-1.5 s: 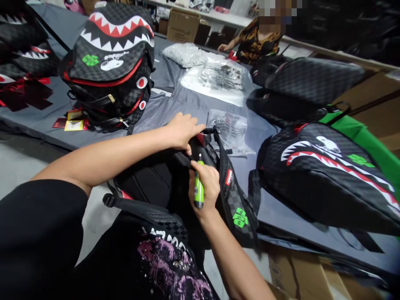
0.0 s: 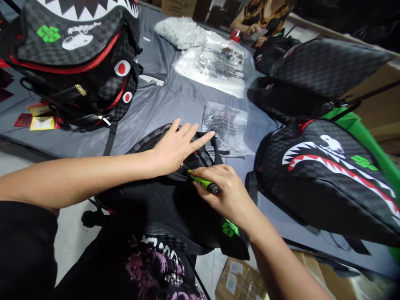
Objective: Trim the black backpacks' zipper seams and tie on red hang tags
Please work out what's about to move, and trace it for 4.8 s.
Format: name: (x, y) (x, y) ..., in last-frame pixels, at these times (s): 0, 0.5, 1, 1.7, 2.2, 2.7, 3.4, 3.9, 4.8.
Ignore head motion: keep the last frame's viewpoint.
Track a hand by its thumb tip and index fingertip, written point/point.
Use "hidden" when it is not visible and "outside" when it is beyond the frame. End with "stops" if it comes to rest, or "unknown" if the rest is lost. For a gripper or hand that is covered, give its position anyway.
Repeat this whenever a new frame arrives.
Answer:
green pen-shaped trimming tool: (202, 182) (199, 180) (197, 180) (198, 180) (194, 180) (196, 179) (198, 180) (198, 179) (192, 178)
left hand: (185, 158)/(212, 133) (186, 157)/(210, 131) (188, 154)/(206, 132) (188, 153)/(205, 132) stops
right hand: (197, 181)/(191, 176) (194, 181)/(186, 174) (193, 181)/(183, 175) (193, 182)/(184, 174) (187, 177)/(183, 171) (189, 175)/(184, 171) (192, 180)/(184, 171) (191, 178)/(184, 170) (187, 177)/(183, 170)

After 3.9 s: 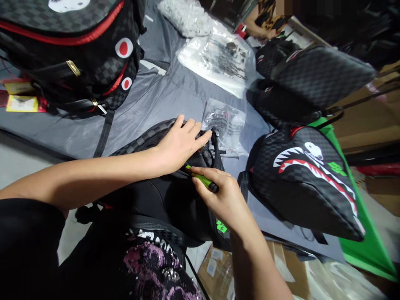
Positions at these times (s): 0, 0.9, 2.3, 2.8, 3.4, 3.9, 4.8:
black checkered shark backpack: (162, 192) (161, 192) (163, 199) (164, 208) (165, 209) (164, 205) (165, 202)
green pen-shaped trimming tool: (202, 179) (196, 178) (199, 187) (199, 194) (177, 183) (175, 183) (168, 174)
left hand: (191, 149)/(209, 131) (192, 148)/(208, 131) (192, 152)/(210, 136) (184, 158)/(202, 139) (153, 167)/(189, 122) (151, 151)/(185, 124) (143, 150)/(164, 114)
right hand: (194, 178)/(187, 169) (191, 176)/(186, 168) (194, 185)/(186, 176) (191, 191)/(184, 183) (175, 183)/(167, 174) (170, 182)/(162, 173) (162, 176)/(156, 166)

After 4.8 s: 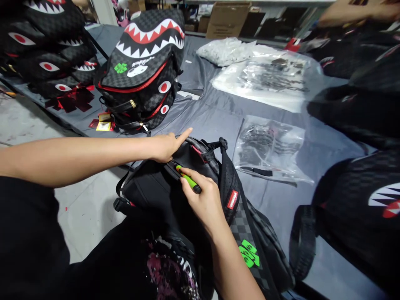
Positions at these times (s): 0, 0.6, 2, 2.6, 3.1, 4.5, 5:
black checkered shark backpack: (184, 208) (181, 206) (180, 202) stops
green pen-shaped trimming tool: (188, 179) (185, 174) stops

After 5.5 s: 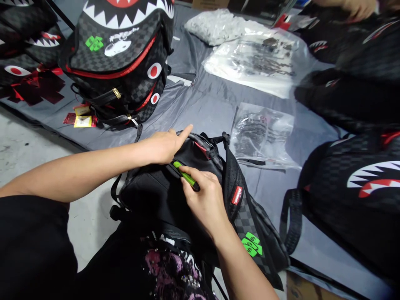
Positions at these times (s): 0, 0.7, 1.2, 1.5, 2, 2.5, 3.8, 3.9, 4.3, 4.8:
black checkered shark backpack: (181, 205) (180, 205) (180, 205) (180, 205) (177, 192) (186, 195) (189, 213) (185, 214) (184, 206) (184, 209)
green pen-shaped trimming tool: (186, 176) (185, 176) (185, 175) (186, 176) (269, 187) hidden hidden hidden (239, 191) (223, 176)
red hang tag: hidden hidden hidden hidden hidden (257, 158) (201, 162) (191, 171) hidden hidden
left hand: (172, 154)/(191, 126) (172, 154)/(191, 126) (172, 155)/(190, 125) (173, 154)/(190, 125) (173, 151)/(189, 125) (171, 150)/(188, 125) (176, 154)/(177, 127) (169, 165)/(165, 134) (165, 171)/(162, 139) (164, 171)/(160, 140)
right hand: (184, 178)/(178, 168) (185, 179)/(178, 168) (185, 178)/(179, 168) (185, 178)/(178, 167) (258, 184)/(255, 175) (259, 158)/(265, 160) (212, 171)/(207, 173) (204, 174)/(199, 175) (195, 174)/(190, 176) (178, 164)/(174, 163)

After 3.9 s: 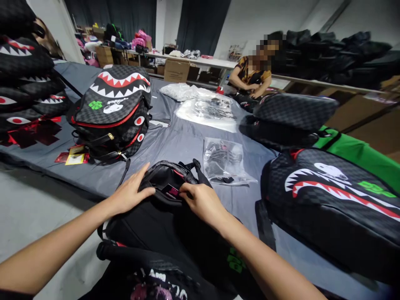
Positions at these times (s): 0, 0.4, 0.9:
green pen-shaped trimming tool: hidden (210, 203) (196, 192)
right hand: (182, 192)/(179, 194) (177, 194)/(174, 197) (162, 187)/(159, 187)

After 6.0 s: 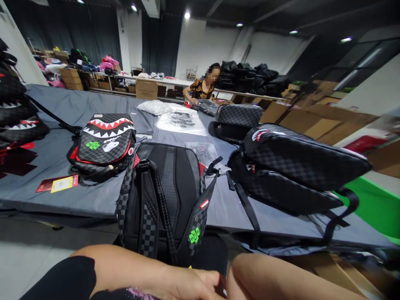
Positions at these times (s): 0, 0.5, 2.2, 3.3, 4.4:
black checkered shark backpack: (164, 200) (165, 201) (133, 184) stops
green pen-shaped trimming tool: hidden (267, 204) hidden (189, 189) (188, 188)
left hand: outside (199, 181)/(196, 177) (167, 179)/(162, 171) (168, 188)/(167, 187) (169, 187)/(166, 186)

